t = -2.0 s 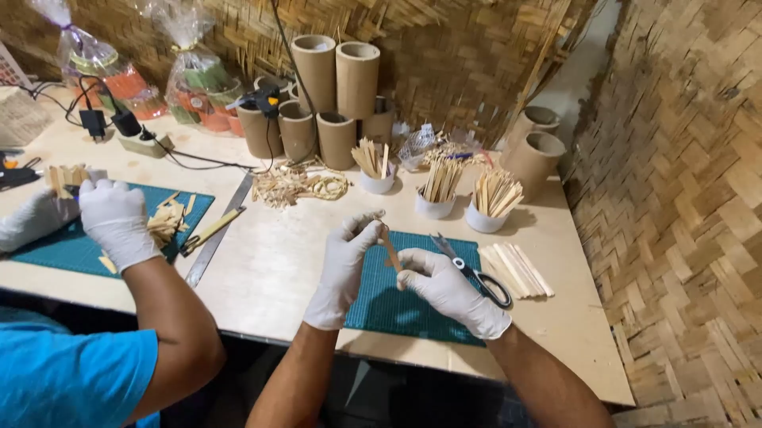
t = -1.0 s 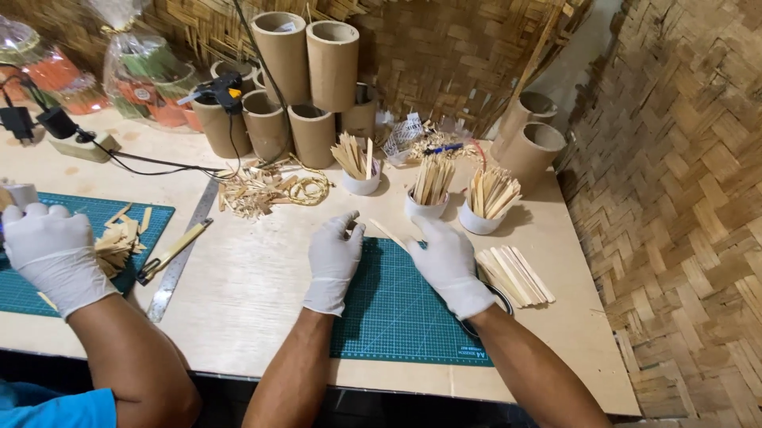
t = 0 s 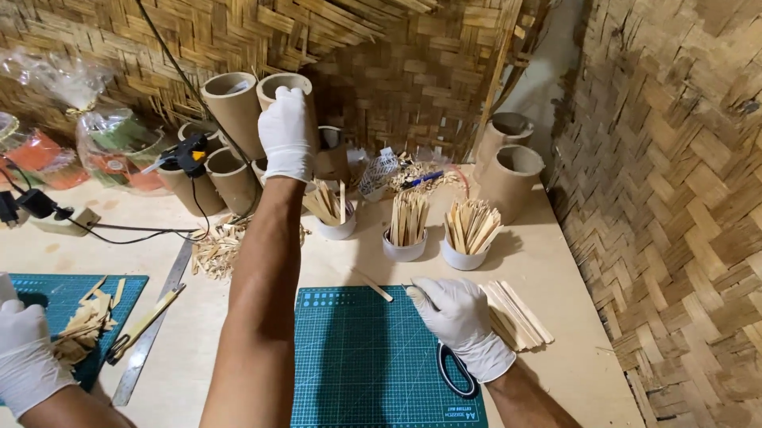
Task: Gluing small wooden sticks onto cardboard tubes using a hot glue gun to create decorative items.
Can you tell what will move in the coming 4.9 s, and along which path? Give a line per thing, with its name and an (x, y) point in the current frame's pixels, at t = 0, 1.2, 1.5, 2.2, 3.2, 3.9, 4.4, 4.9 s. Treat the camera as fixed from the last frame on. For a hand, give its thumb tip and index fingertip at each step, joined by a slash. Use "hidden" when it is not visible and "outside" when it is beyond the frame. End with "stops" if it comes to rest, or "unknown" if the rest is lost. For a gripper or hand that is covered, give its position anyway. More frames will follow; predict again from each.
brown cardboard tube: (292, 109) (345, 284) (339, 290) (308, 276) (279, 257) (277, 262) (289, 266) (260, 265)
crumpled printed paper: hidden hidden (329, 332) (351, 289) hidden (420, 192) stops
left hand: (288, 98)/(296, 104) (325, 337)/(330, 351) (304, 334)/(322, 344) (285, 307)/(262, 286) (269, 288)/(237, 281) (258, 288)/(230, 284) (271, 296)/(241, 290) (239, 294)/(216, 289)
right hand: (408, 286)/(413, 282) (322, 313)/(326, 276) (318, 282)/(325, 283) (350, 309)/(364, 260) (425, 164)/(427, 162) (371, 181)/(367, 174) (331, 285)/(335, 272) (395, 182)/(394, 177)

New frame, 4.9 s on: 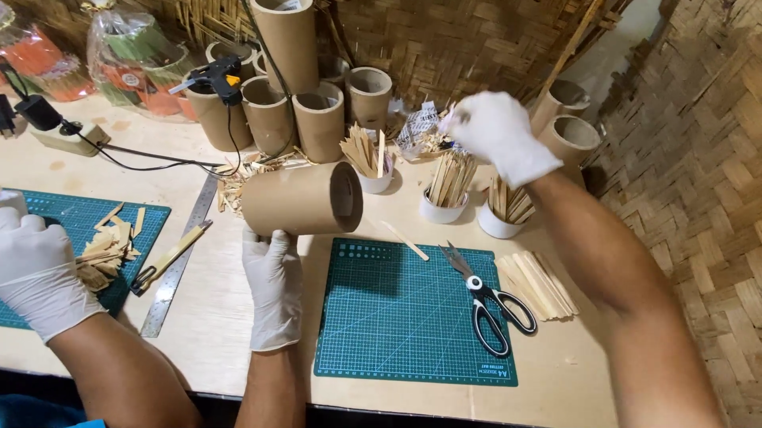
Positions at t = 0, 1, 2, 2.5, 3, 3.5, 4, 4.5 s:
flat wooden stick: (406, 241) (405, 234) (413, 288) stops
brown cardboard tube: (301, 200) (309, 223) (339, 238) (334, 240) (355, 260) (357, 264) (358, 275) (329, 253)
pointed wooden stick: hidden hidden hidden (486, 170) (426, 252) (370, 269) (368, 280) (338, 254)
left hand: (290, 223)/(265, 217) (331, 242)/(317, 233) (371, 257)/(349, 238) (378, 262)/(288, 206) (345, 246)/(325, 216) (363, 253)/(337, 223) (381, 262)/(344, 228) (343, 234)/(301, 215)
right hand: (454, 127)/(451, 122) (422, 239)/(426, 240) (457, 192)/(463, 192) (485, 173)/(480, 179) (433, 247)/(432, 243) (370, 271)/(371, 254) (363, 270)/(368, 262) (351, 286)/(356, 269)

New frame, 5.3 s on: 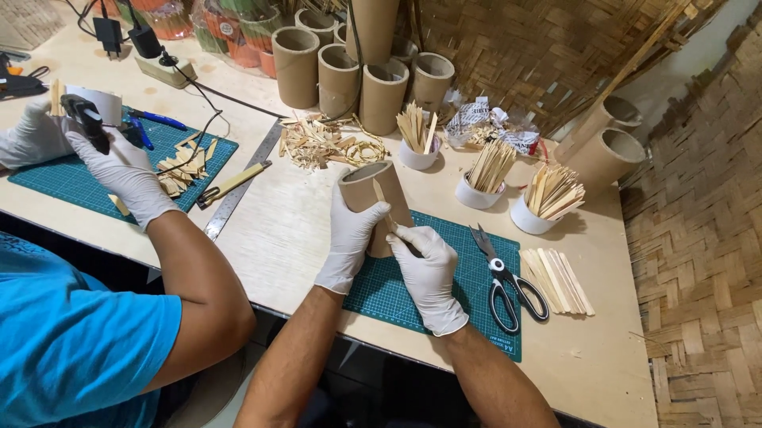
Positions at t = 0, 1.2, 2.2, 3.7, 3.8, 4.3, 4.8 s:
left hand: (396, 202)/(356, 171) (394, 196)/(357, 173) (398, 197)/(359, 173) (399, 200)/(361, 173) (399, 200)/(361, 174) (406, 213)/(372, 181) (404, 214)/(374, 185)
right hand: (387, 236)/(392, 228) (385, 240)/(394, 231) (388, 242)/(398, 233) (391, 247)/(388, 245) (394, 245)/(388, 245) (394, 241)/(391, 241) (395, 246)/(396, 249)

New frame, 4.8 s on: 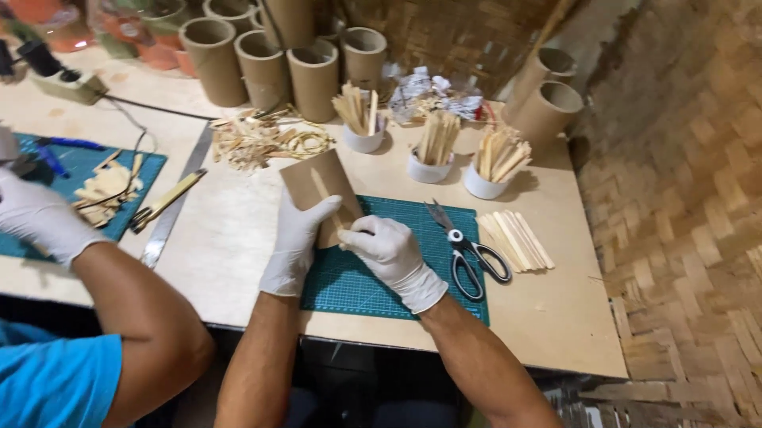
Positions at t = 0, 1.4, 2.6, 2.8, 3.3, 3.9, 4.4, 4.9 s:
pointed wooden stick: hidden hidden (370, 207) (355, 210) (359, 210) (389, 191) (351, 203) (339, 203)
right hand: (339, 238)/(342, 239) (429, 150)/(437, 149) (374, 205)/(375, 201) (354, 209)/(357, 203) (359, 208)/(364, 178) (389, 190)/(392, 183) (352, 211)/(355, 202) (337, 209)/(346, 198)

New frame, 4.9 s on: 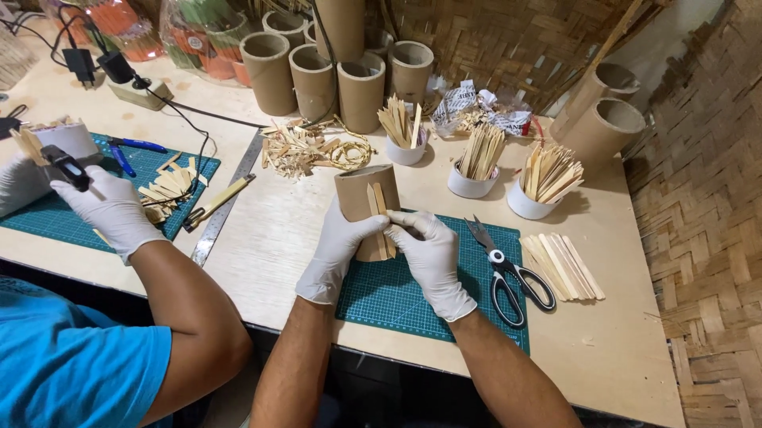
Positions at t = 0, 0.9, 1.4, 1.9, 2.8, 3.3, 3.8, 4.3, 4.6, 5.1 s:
pointed wooden stick: (376, 221) (362, 214) (366, 212) stops
pointed wooden stick: (385, 219) (369, 213) (372, 209) stops
left hand: (397, 224)/(369, 186) (380, 211)/(353, 186) (380, 210)/(355, 187) (384, 212)/(357, 185) (388, 211)/(360, 183) (388, 209)/(360, 184) (385, 206)/(356, 181) (385, 205)/(356, 181) (385, 205)/(356, 182) (389, 209)/(360, 184)
right hand: (382, 225)/(391, 214) (378, 242)/(381, 229) (378, 239)/(382, 222) stops

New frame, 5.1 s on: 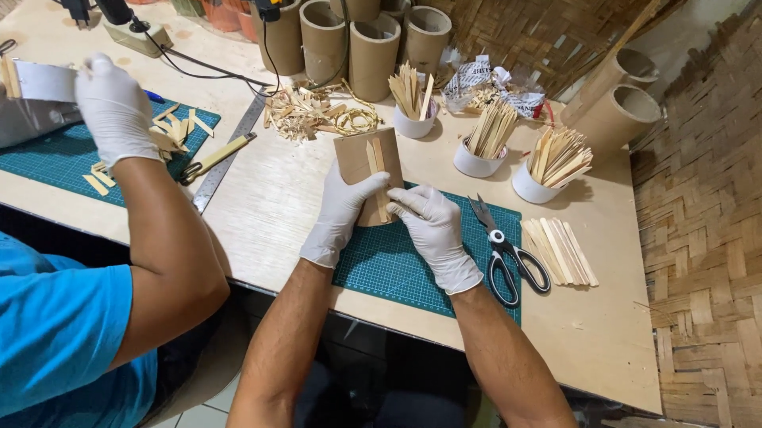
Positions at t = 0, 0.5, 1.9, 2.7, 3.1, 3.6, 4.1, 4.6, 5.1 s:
right hand: (384, 206)/(388, 193) (385, 207)/(388, 193) (373, 228)/(386, 193) (374, 227)/(384, 195) (374, 226)/(382, 197) (372, 229)/(381, 197) (378, 220)/(384, 199) stops

